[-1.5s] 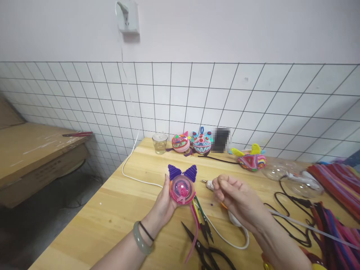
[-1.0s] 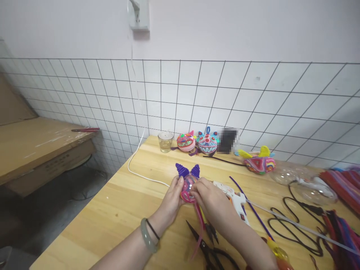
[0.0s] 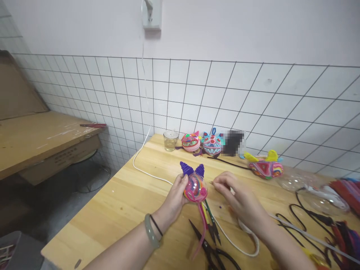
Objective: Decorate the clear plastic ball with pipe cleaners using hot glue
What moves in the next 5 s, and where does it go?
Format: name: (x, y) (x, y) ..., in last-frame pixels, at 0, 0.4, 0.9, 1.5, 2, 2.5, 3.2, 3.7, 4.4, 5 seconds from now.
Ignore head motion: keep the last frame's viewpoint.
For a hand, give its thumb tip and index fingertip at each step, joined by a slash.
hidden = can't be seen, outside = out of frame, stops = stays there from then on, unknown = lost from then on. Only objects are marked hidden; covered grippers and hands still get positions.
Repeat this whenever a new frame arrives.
clear plastic ball with purple ears and pink trim: (194, 187) (189, 183) (195, 190) (187, 182) (188, 183) (186, 181) (190, 182) (188, 181) (189, 183) (193, 184)
left hand: (188, 176)/(193, 177) (180, 172)/(191, 174) (186, 177)/(196, 180) (177, 171)/(191, 175) (179, 172)/(191, 175) (174, 168)/(195, 176) (186, 176)/(187, 173) (186, 176)/(186, 171) (179, 171)/(190, 172) (188, 178)/(192, 175)
right hand: (215, 184)/(212, 190) (240, 224)/(248, 237) (210, 191)/(205, 192) (259, 209)/(260, 219) (236, 196)/(229, 194) (197, 211)/(201, 218) (241, 163)/(237, 161) (234, 177)/(230, 166) (240, 215)/(234, 199) (245, 216)/(236, 209)

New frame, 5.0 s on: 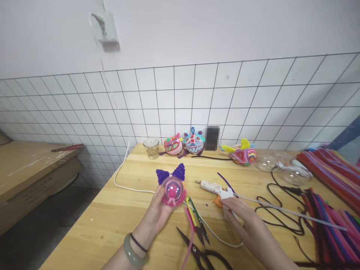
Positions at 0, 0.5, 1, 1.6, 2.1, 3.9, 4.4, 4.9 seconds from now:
clear plastic ball with purple ears and pink trim: (173, 191) (166, 185) (163, 181) (171, 185) (172, 186) stops
left hand: (166, 186)/(172, 181) (164, 182)/(165, 176) (160, 179)/(160, 173) (170, 186)/(168, 178) (177, 191)/(169, 178) (179, 194)/(172, 181) stops
right hand: (226, 210)/(219, 205) (244, 199)/(237, 195) (229, 207)/(224, 204) (251, 207)/(245, 205) (252, 213)/(242, 207) unknown

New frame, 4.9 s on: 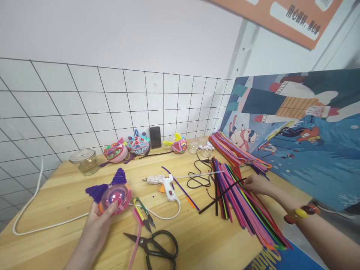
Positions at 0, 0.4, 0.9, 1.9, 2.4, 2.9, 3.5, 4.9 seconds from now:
clear plastic ball with purple ears and pink trim: (115, 198) (115, 198) (115, 198) (115, 200) (114, 200) (116, 199) (112, 202) (120, 203)
green pipe cleaner: (260, 210) (260, 210) (260, 210) (272, 186) (283, 152) (241, 165) (141, 179) (130, 189)
left hand: (119, 200)/(112, 191) (119, 200)/(112, 191) (118, 200)/(113, 194) (119, 199)/(114, 191) (119, 201)/(114, 191) (118, 201)/(114, 191) (116, 204)/(114, 191) (128, 214)/(120, 187)
right hand: (240, 186)/(241, 185) (239, 186)/(240, 184) (235, 176)/(234, 174) (237, 165)/(237, 162) (249, 144)/(246, 145) (214, 146)/(214, 149) (156, 171)/(150, 175) (136, 190)/(132, 199)

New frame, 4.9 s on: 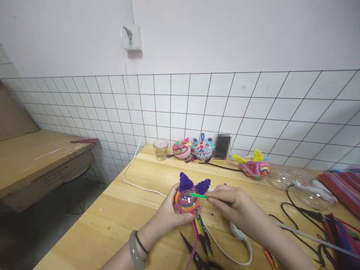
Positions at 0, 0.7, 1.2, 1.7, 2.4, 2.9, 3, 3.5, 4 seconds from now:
clear plastic ball with purple ears and pink trim: (188, 200) (191, 205) (192, 210) (191, 210) (191, 209) (191, 208) stops
green pipe cleaner: (217, 200) (216, 205) (215, 205) (214, 207) (209, 203) (236, 214) (236, 213) (239, 212) (240, 215)
left hand: (196, 218)/(188, 184) (198, 225)/(194, 191) (191, 203)/(194, 190) (191, 207)/(192, 190) (191, 207)/(191, 190) (190, 206)/(190, 189) stops
right hand: (208, 199)/(201, 205) (203, 204)/(202, 212) (202, 204)/(200, 212) (202, 206)/(200, 214) (199, 203)/(198, 210) (198, 203)/(197, 209) (198, 203)/(197, 209) (197, 203)/(193, 206) (197, 202)/(195, 206)

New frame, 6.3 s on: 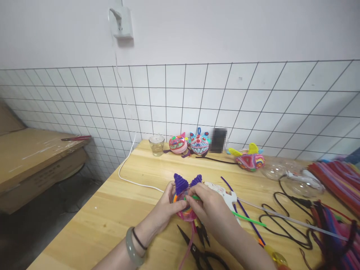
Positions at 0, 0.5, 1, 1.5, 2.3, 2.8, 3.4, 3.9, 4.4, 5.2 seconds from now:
clear plastic ball with purple ears and pink trim: (186, 202) (186, 203) (186, 202) (183, 198) (183, 194) (183, 195) (183, 193) (184, 195) stops
green pipe cleaner: (233, 213) (233, 213) (235, 214) (201, 192) (188, 183) (187, 187) (188, 189) (191, 192) (232, 213) (234, 216)
left hand: (189, 201)/(185, 184) (189, 202)/(185, 183) (187, 200)/(184, 181) (180, 190)/(179, 183) (178, 189)/(182, 185) (181, 191)/(182, 183) (183, 194)/(182, 179) (185, 198)/(185, 184) (186, 200)/(181, 186) (185, 201)/(179, 186)
right hand: (190, 197)/(190, 203) (190, 197)/(189, 203) (191, 195)/(187, 200) (195, 193)/(187, 189) (195, 191)/(185, 185) (192, 194)/(182, 186) (191, 194)/(183, 185) (192, 193)/(185, 193) (191, 195)/(189, 199) (190, 195)/(189, 202)

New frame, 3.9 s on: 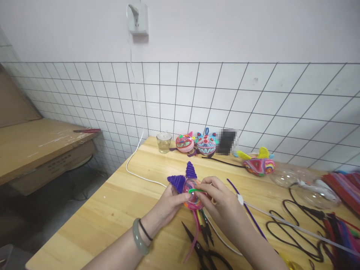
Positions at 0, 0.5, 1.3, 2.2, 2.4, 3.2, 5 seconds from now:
clear plastic ball with purple ears and pink trim: (192, 193) (192, 195) (191, 195) (191, 192) (186, 187) (181, 182) (181, 182)
green pipe cleaner: (198, 191) (240, 215) (241, 219) (202, 200) (241, 239) (225, 239) (225, 239)
white hot glue gun: (238, 200) (238, 200) (238, 200) (238, 200) (238, 200) (238, 203) (229, 227)
left hand: (192, 195)/(193, 182) (193, 197)/(189, 184) (192, 199)/(187, 183) (188, 190)/(187, 179) (182, 183)/(186, 178) (175, 178)/(181, 172) (188, 191)/(172, 162)
right hand: (200, 191)/(193, 191) (198, 193)/(197, 197) (197, 193)/(196, 199) (206, 200)/(209, 208) (209, 218)/(207, 226) (241, 211)/(250, 225) (223, 227)/(212, 217)

